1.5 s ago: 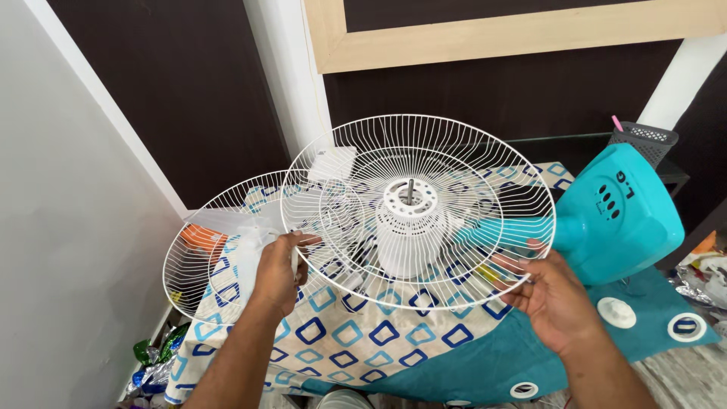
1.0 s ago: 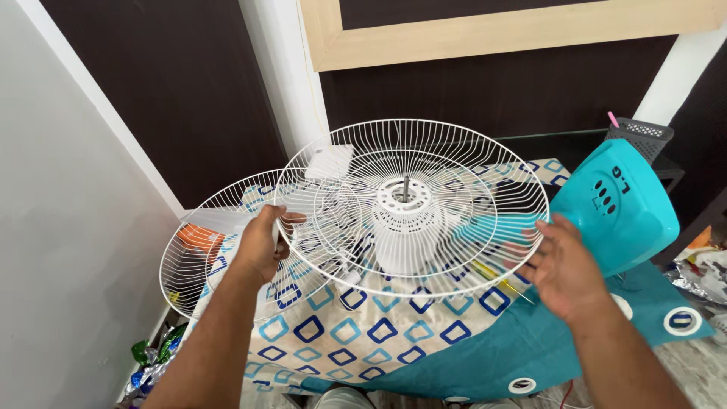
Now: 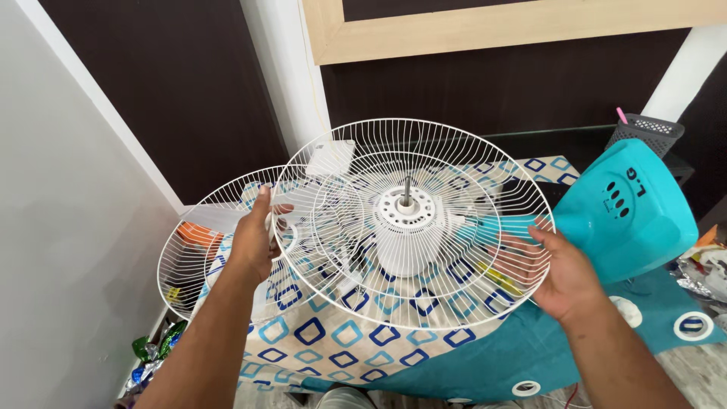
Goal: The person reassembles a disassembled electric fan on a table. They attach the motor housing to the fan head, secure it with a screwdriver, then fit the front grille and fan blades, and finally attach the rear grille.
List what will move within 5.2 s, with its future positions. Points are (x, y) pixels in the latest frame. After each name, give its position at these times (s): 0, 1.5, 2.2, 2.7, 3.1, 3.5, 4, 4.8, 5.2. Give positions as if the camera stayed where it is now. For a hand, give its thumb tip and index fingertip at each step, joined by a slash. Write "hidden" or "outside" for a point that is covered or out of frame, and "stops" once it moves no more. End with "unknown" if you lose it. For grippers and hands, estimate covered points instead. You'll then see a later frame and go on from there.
white plastic locking nut: (269, 227) (281, 244) hidden hidden hidden hidden hidden hidden hidden
left hand: (263, 189)/(294, 211) (286, 221)/(305, 229) (283, 196)/(297, 220) (284, 190)/(299, 213) (288, 190)/(303, 216) (284, 197)/(299, 222) (288, 199)/(302, 223) (287, 220)/(303, 241) (288, 218)/(307, 237)
right hand: (533, 233)/(532, 223) (530, 201)/(530, 185) (475, 234)/(483, 177) (446, 246)/(436, 194) (446, 247)/(435, 199) (449, 250)/(448, 191) (459, 243)/(443, 186) (460, 235)/(443, 200) (459, 231)/(444, 193)

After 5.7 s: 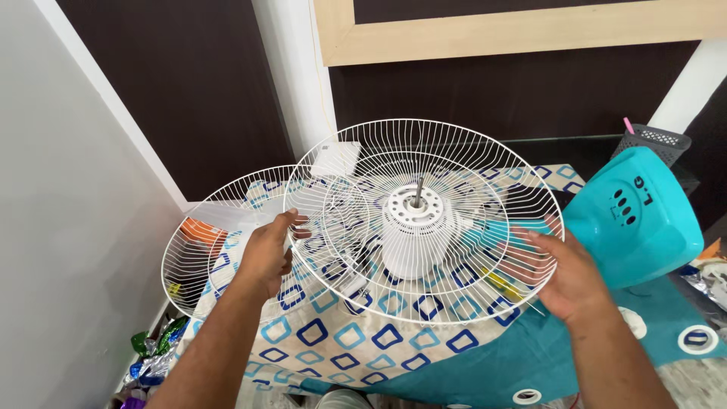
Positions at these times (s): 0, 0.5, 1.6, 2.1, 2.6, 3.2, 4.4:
left hand: (291, 214)/(306, 226) (295, 222)/(310, 235) (305, 224)/(315, 239) (289, 225)/(303, 234) (303, 241)/(311, 262) (292, 221)/(308, 236) (353, 212)/(342, 188)
right hand: (537, 233)/(532, 212) (541, 235)/(531, 204) (540, 220)/(538, 212) (544, 219)/(547, 212) (554, 198)/(545, 200) (548, 210)/(540, 209) (407, 241)/(419, 195)

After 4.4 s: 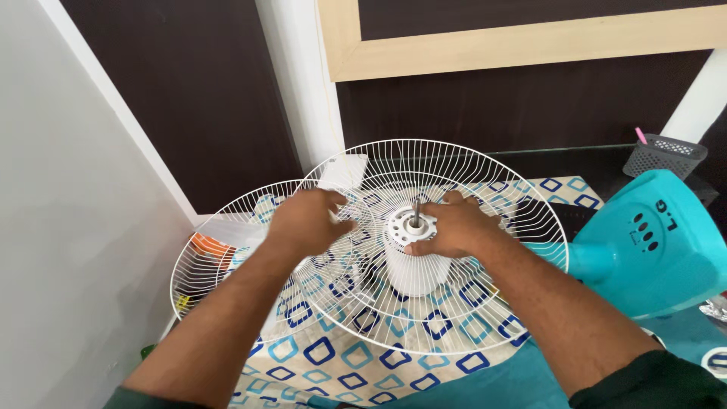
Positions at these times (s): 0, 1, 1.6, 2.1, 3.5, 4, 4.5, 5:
white plastic locking nut: (334, 215) hidden hidden hidden hidden hidden hidden (362, 199)
left hand: (355, 229)/(344, 204) (392, 249)/(389, 227) (393, 251)/(386, 231) (389, 252)/(388, 230) (292, 246)/(279, 262) (295, 239)/(278, 233) (296, 227)/(274, 225) (358, 192)/(365, 187)
right hand: (410, 257)/(423, 210) (413, 223)/(419, 225) (408, 227)/(421, 225) (403, 234)/(411, 231) (408, 229)/(415, 227) (405, 239)/(411, 230) (416, 243)/(415, 205) (442, 213)/(442, 176)

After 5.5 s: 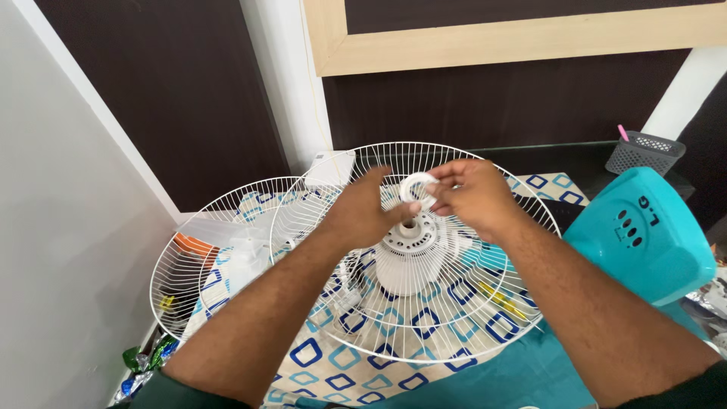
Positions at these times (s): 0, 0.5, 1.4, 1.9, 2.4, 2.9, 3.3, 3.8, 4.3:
white plastic locking nut: (418, 191) (408, 214) (409, 223) stops
left hand: (418, 211)/(385, 172) (395, 276)/(379, 229) (395, 279)/(380, 223) (392, 277)/(378, 226) (394, 277)/(380, 230) (392, 278)/(377, 229) (391, 280)/(377, 230) (388, 277)/(378, 225) (388, 278)/(378, 232)
right hand: (428, 187)/(426, 180) (418, 215)/(415, 209) (401, 249)/(420, 217) (410, 250)/(432, 218) (411, 251)/(443, 234) (405, 245)/(439, 230) (409, 249)/(418, 223) (405, 251)/(427, 237) (408, 251)/(419, 213)

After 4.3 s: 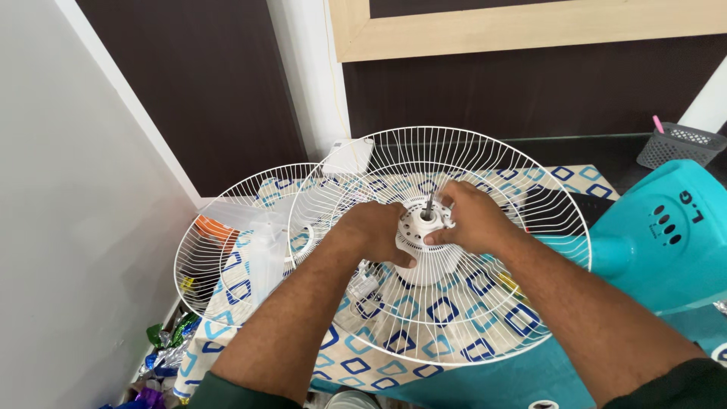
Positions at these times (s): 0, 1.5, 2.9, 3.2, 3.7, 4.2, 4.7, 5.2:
translucent three-blade fan propeller: (267, 233) (267, 233) (267, 233) (267, 239) (220, 201) (374, 131) (439, 185) (432, 181)
left hand: (407, 270)/(397, 223) (411, 271)/(400, 220) (295, 263)/(248, 245) (293, 272)/(247, 247) (243, 235)/(214, 230) (330, 203)/(333, 179) (408, 235)/(387, 194) (397, 235)/(379, 196)
right hand: (428, 244)/(440, 206) (437, 239)/(437, 210) (443, 267)/(453, 224) (447, 275)/(455, 235) (450, 281)/(454, 239) (519, 160)/(581, 99) (496, 212)/(465, 172) (488, 204)/(456, 170)

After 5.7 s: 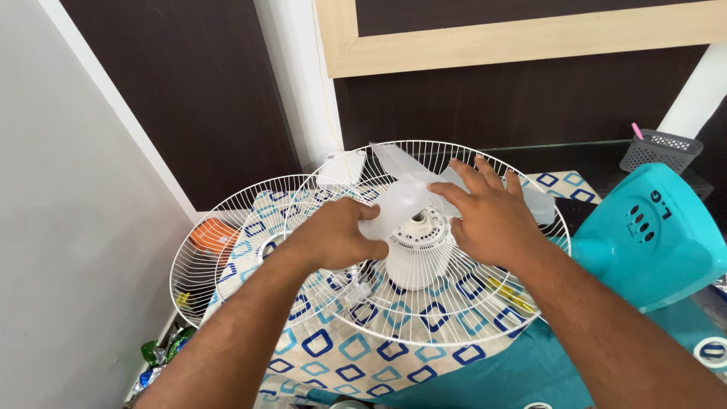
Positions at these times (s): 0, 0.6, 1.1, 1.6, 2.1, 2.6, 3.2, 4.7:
white wire front fan grille: (269, 252) (269, 252) (269, 252) (263, 256) (124, 232) (115, 46) (425, 191) (417, 232)
translucent three-blade fan propeller: (411, 193) (413, 205) (414, 195) (413, 197) (410, 197) (418, 210) stops
left hand: (378, 255)/(368, 212) (352, 211)/(314, 182) (267, 317)/(259, 296) (246, 323)/(243, 312) (144, 259)/(135, 253) outside (278, 157)/(277, 194) (302, 217)/(282, 204)
right hand: (460, 224)/(432, 186) (432, 205)/(457, 171) (409, 228)/(435, 206) (419, 238)/(441, 205) (430, 235)/(451, 200) (528, 125)/(554, 87) (586, 159)/(566, 168) (551, 205)/(536, 214)

